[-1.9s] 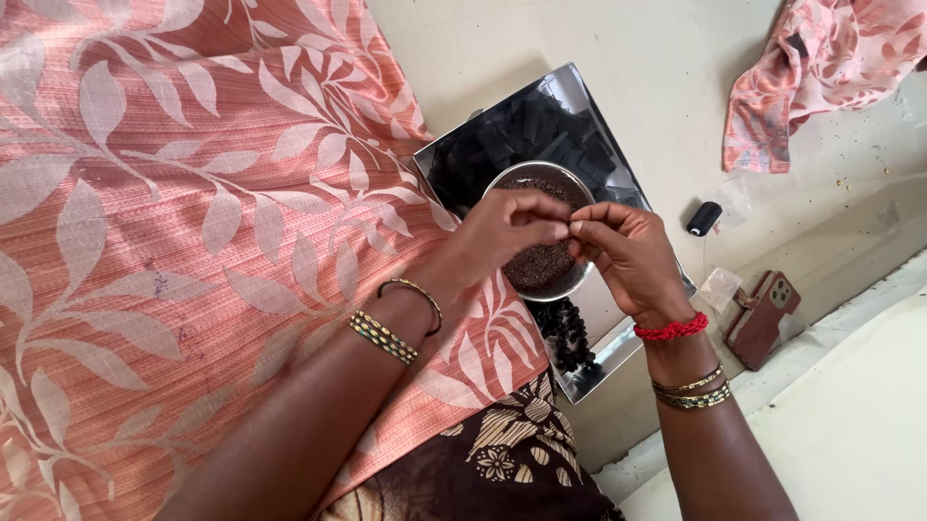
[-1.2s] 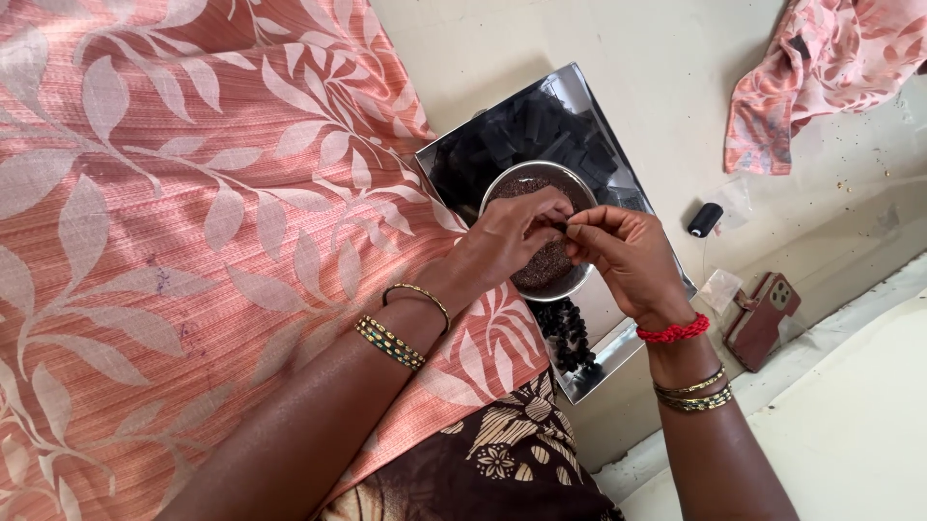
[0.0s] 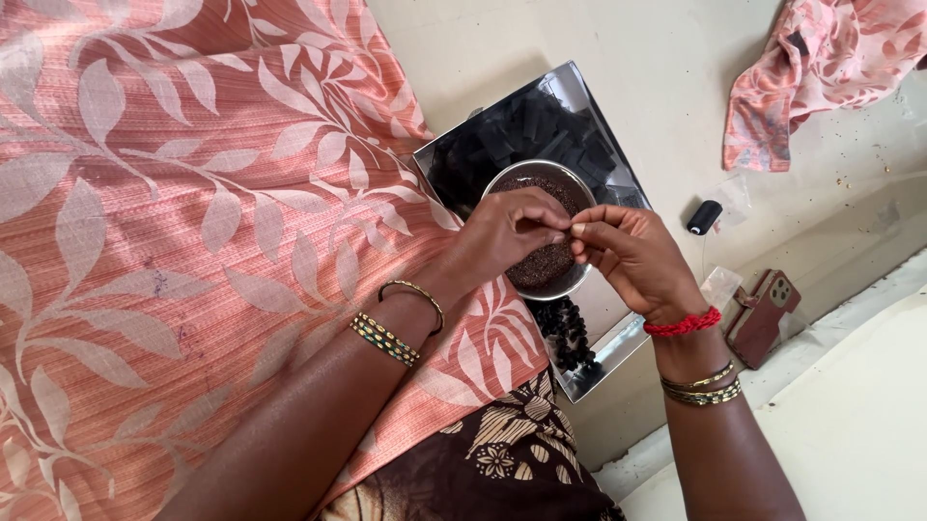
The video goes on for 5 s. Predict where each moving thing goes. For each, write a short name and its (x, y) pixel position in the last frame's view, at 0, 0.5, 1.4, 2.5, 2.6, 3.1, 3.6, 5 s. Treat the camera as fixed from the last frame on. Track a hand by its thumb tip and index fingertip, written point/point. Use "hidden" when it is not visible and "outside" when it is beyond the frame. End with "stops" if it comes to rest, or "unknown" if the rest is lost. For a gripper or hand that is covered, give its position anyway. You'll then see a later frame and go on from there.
small sheer black fabric piece: hidden hidden (636, 218) (549, 201) (538, 207) (527, 213) (518, 221) (525, 226)
left hand: (563, 238)/(568, 226) (556, 232)/(559, 229) (544, 240)/(539, 232) (543, 204)/(532, 190) (543, 208)/(537, 199) (514, 202)/(520, 198) (509, 212)/(518, 207) (524, 223)/(535, 220)
right hand: (583, 227)/(574, 224) (568, 230)/(563, 224) (650, 264)/(642, 254) (567, 206)/(560, 203) (549, 212)/(542, 209) (549, 221)/(546, 213) (540, 259)/(532, 248) (555, 225)/(542, 218)

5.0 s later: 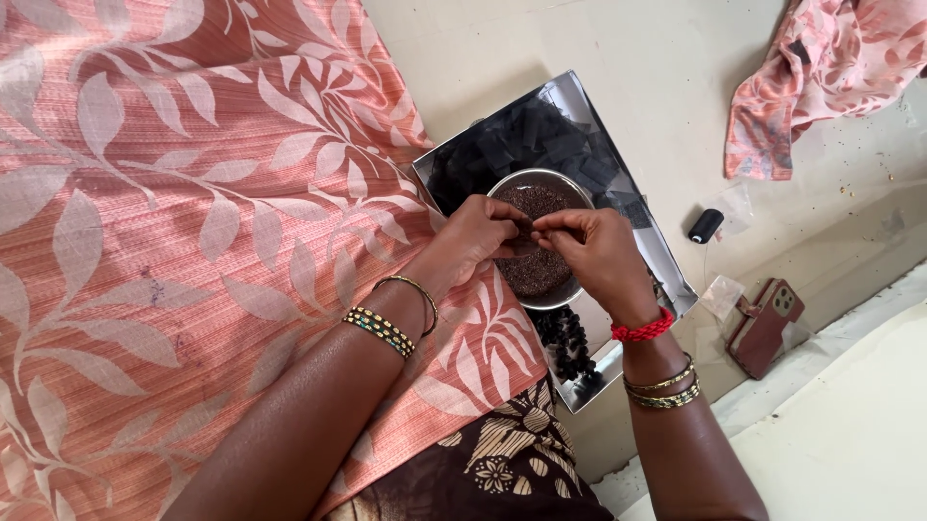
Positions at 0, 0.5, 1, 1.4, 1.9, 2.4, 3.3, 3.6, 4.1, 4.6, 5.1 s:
small sheer black fabric piece: (521, 232) (524, 232) (527, 233) (529, 230) (531, 225) (533, 227) (535, 232) (540, 232) (536, 230) (548, 220) (549, 218)
left hand: (520, 229)/(532, 225) (520, 228)/(532, 225) (526, 231)/(534, 227) (526, 225)/(524, 223) (522, 224)/(523, 220) (524, 219)/(528, 216) (523, 221)/(532, 227) (524, 219)/(532, 226) (528, 220)/(536, 227) (546, 238)/(550, 206) (536, 206)/(544, 199)
right hand: (550, 231)/(536, 223) (571, 233)/(564, 225) (545, 235)/(543, 229) (548, 230)/(548, 223) (542, 227)/(539, 218) (552, 225)/(545, 215) (557, 226)/(548, 222) (560, 224)/(549, 222) (552, 232)/(543, 220) (569, 226)/(562, 213) (568, 226)/(559, 214)

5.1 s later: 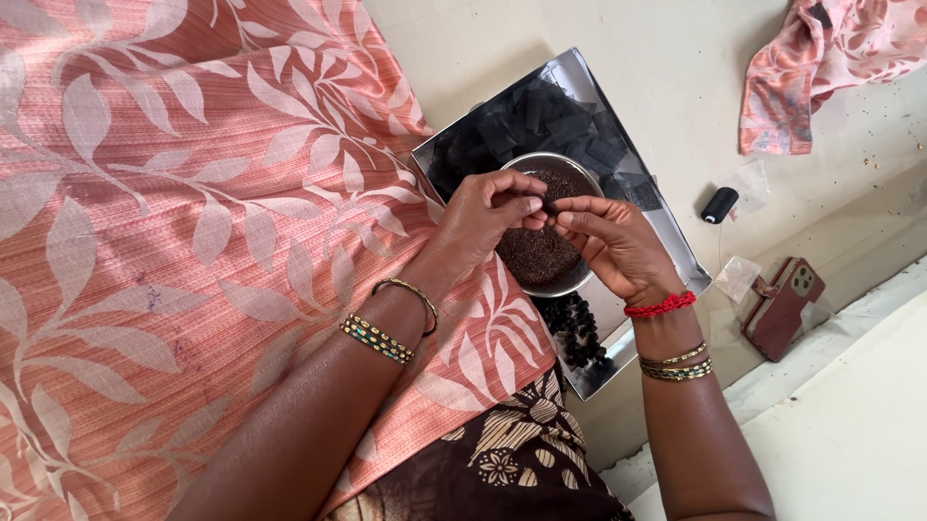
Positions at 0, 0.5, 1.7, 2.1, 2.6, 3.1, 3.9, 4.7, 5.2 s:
left hand: (536, 196)/(545, 189) (545, 204)/(545, 200) (542, 205)/(546, 206) (543, 213)/(541, 213) (544, 210)/(553, 206) (545, 223)/(550, 220) (539, 195)/(552, 181) (556, 225)/(555, 218) (548, 194)/(556, 189)
right hand: (570, 215)/(561, 204) (558, 215)/(554, 203) (563, 212)/(558, 204) (552, 227)/(544, 210) (559, 219)/(554, 213) (556, 220)/(552, 213) (575, 213)/(571, 206) stops

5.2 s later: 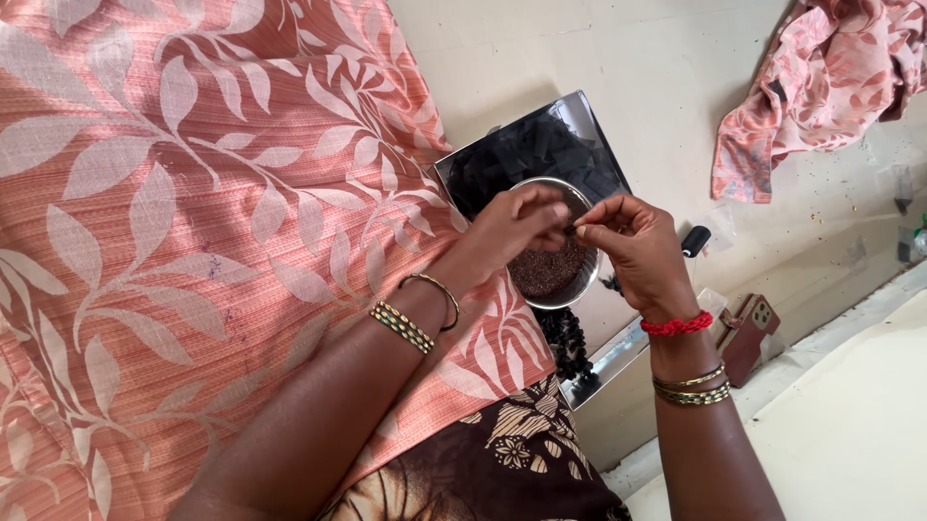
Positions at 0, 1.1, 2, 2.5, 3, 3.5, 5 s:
small sheer black fabric piece: (571, 229) (563, 222) (570, 231) (558, 234) (560, 226) (551, 244) hidden
left hand: (561, 209)/(567, 205) (545, 201)/(558, 217) (563, 238)/(568, 227) (554, 234)/(555, 229) (546, 203)/(550, 220) (545, 251)/(542, 245) (531, 212)/(530, 210)
right hand: (584, 230)/(588, 220) (574, 226)/(585, 209) (580, 231)/(588, 217) (565, 236)/(575, 223) (571, 230)/(584, 215) (559, 243)/(568, 228) (541, 227)/(536, 220)

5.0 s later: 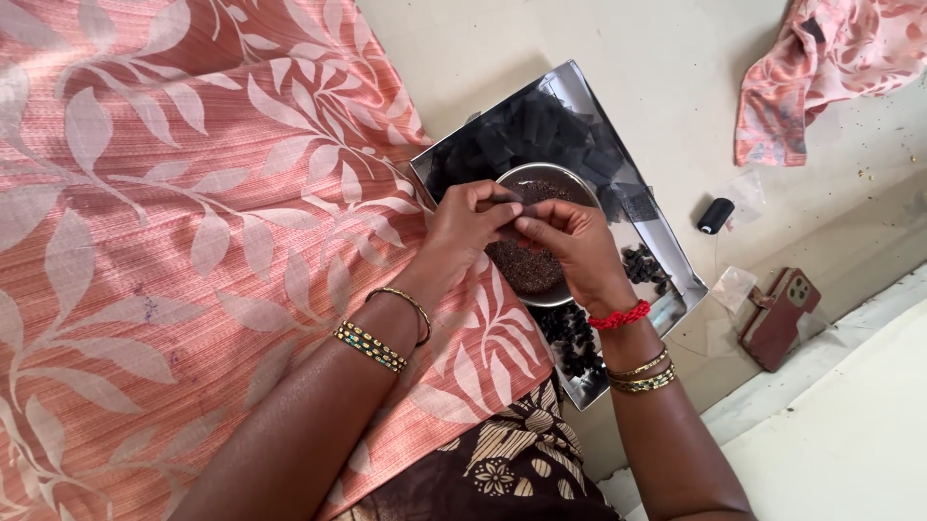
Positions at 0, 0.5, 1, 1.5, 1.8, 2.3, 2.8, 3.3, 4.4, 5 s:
small sheer black fabric piece: (513, 204) (503, 219) (513, 226) (516, 228) (519, 228) (520, 227) (522, 227) (523, 226) (528, 226) (537, 222)
left hand: (518, 205)/(518, 202) (496, 209)/(507, 205) (504, 219)/(515, 218) (515, 224)/(527, 220) (516, 226)/(529, 224) (517, 226)/(529, 223) (518, 225)/(526, 218) (513, 217)/(519, 216) (519, 214)/(529, 217) (533, 232)/(537, 216)
right hand: (529, 220)/(523, 213) (535, 272)/(533, 252) (562, 241)/(553, 236) (549, 231)/(528, 226) (542, 230)/(530, 225) (555, 222)/(545, 216) (541, 230)/(535, 222) (545, 223)/(537, 216) (556, 223)/(541, 217) (557, 222)/(545, 215)

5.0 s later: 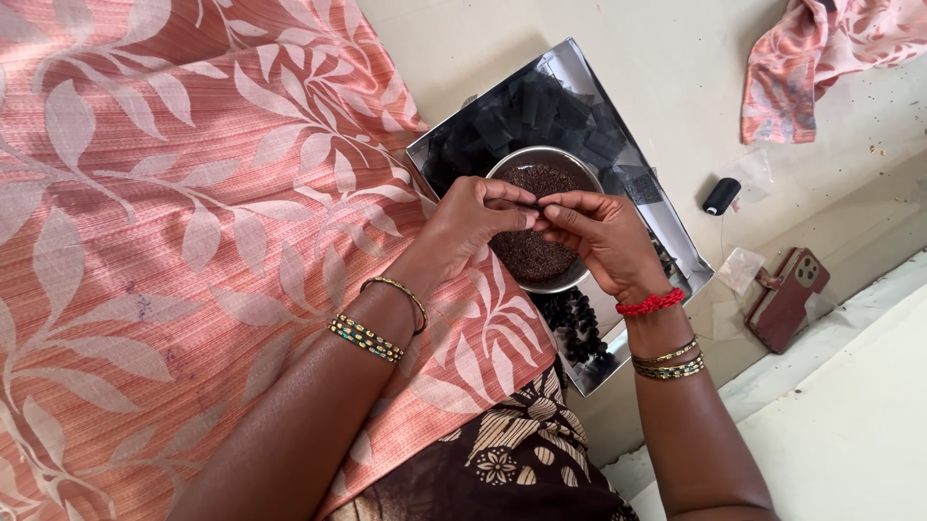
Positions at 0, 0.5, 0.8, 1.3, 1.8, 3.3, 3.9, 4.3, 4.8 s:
left hand: (532, 220)/(536, 204) (520, 198)/(524, 197) (520, 201)/(530, 197) (523, 209)/(523, 196) (525, 210)/(525, 192) (533, 211)/(532, 185) (540, 210)/(548, 202) (540, 216)/(545, 208) (538, 221)/(543, 211)

